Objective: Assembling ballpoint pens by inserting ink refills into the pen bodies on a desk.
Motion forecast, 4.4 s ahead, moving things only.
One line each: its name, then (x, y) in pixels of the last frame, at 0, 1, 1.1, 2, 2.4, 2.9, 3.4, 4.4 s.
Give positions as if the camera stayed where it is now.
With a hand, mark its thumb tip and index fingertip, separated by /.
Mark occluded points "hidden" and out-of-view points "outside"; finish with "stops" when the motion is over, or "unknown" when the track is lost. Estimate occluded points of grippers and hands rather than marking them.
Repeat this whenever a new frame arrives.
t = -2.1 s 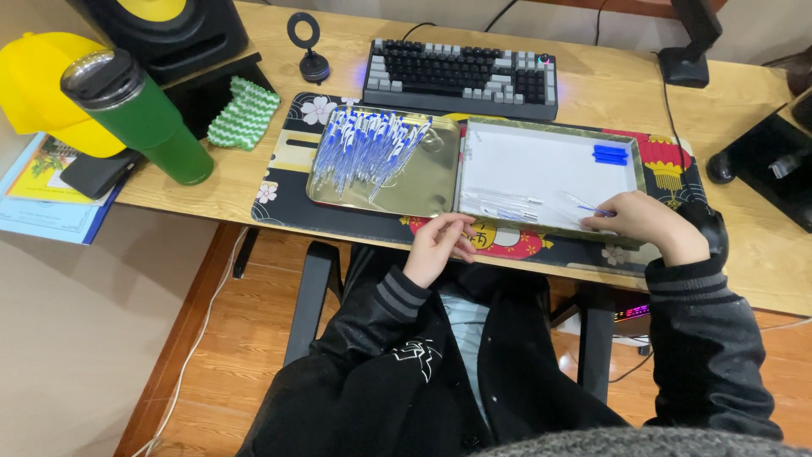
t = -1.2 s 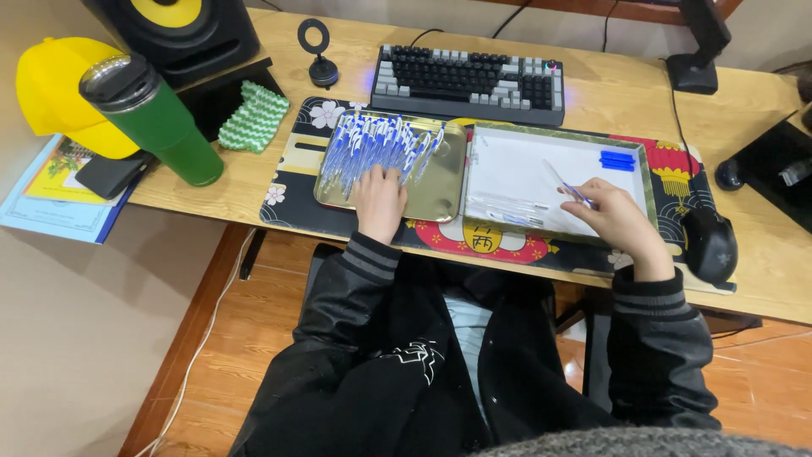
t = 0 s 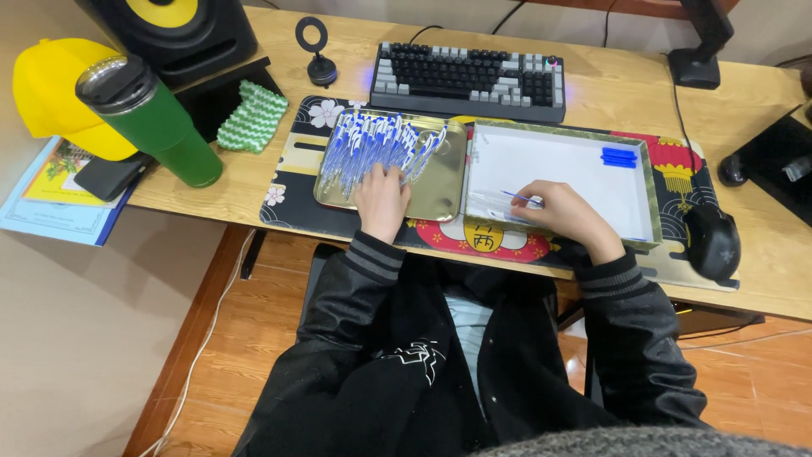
blue ink refill: (523, 198) (544, 229) (523, 246) (554, 253) (536, 267) (518, 275) stops
clear ballpoint pen body: hidden (498, 244) (491, 251) (483, 235) (477, 229) (481, 245) (478, 234) (479, 235)
left hand: (405, 187)/(397, 183) (487, 256)/(495, 243) (494, 257)/(504, 252) (479, 234)/(488, 235) (476, 234)/(479, 225) (484, 237)/(484, 222) (480, 232)/(478, 217) (477, 233)/(471, 217)
right hand: (511, 211)/(514, 203) (527, 227)/(526, 221) (506, 245)/(504, 236) (533, 238)/(516, 234) (514, 248)/(499, 237) (499, 251)/(489, 237) (490, 252)/(484, 239) (492, 253)/(485, 238)

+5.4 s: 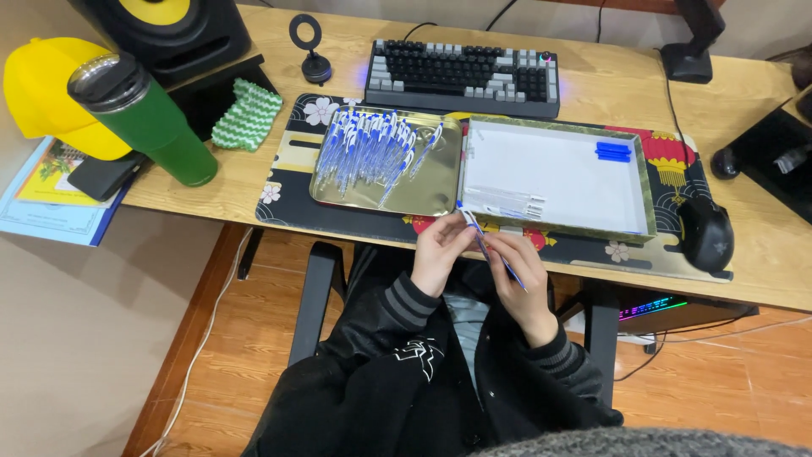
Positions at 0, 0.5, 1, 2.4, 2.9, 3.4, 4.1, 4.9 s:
blue ink refill: (513, 272) (516, 271) (542, 256) (660, 188) hidden hidden (515, 252) (539, 208)
clear ballpoint pen body: (477, 234) (479, 238) (487, 247) (475, 230) (455, 236) (453, 236) (471, 248) (511, 187)
blue pen plunger: (459, 208) (464, 213) (476, 229) (602, 182) (604, 145) (606, 141) hidden hidden
left hand: (479, 230)/(474, 214) (477, 233)/(472, 219) (489, 245)/(483, 230) (476, 236)/(477, 227) (462, 223)/(467, 217) (462, 223)/(468, 216) (456, 221)/(455, 202) (477, 238)/(480, 225)
right hand: (491, 248)/(483, 236) (492, 248)/(484, 237) (512, 242)/(495, 241) (606, 173)/(607, 170) (614, 144)/(611, 141) (608, 143)/(611, 140) (492, 247)/(489, 241) (492, 200)/(494, 198)

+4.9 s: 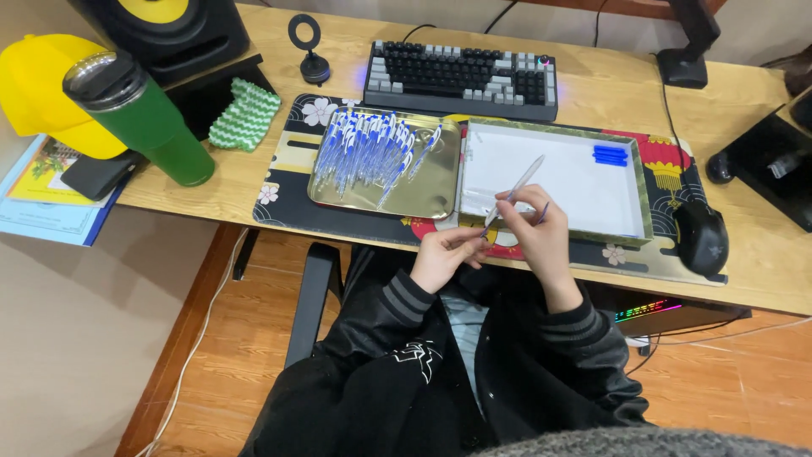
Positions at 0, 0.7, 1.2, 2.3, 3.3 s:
blue ink refill: (544, 211) (554, 214) (571, 166) (525, 155) (484, 183)
clear ballpoint pen body: (515, 189) (533, 175) (552, 128) (513, 141) (447, 161)
blue ink refill: hidden (493, 216) (479, 207) (440, 189) (453, 196)
left hand: (481, 240)/(484, 227) (480, 239)/(485, 229) (466, 228)/(469, 219) (451, 215)/(454, 208) (453, 220)/(455, 198)
right hand: (497, 202)/(499, 200) (510, 202)/(506, 198) (525, 168)/(525, 162) (506, 171)/(509, 169) (455, 193)/(449, 192)

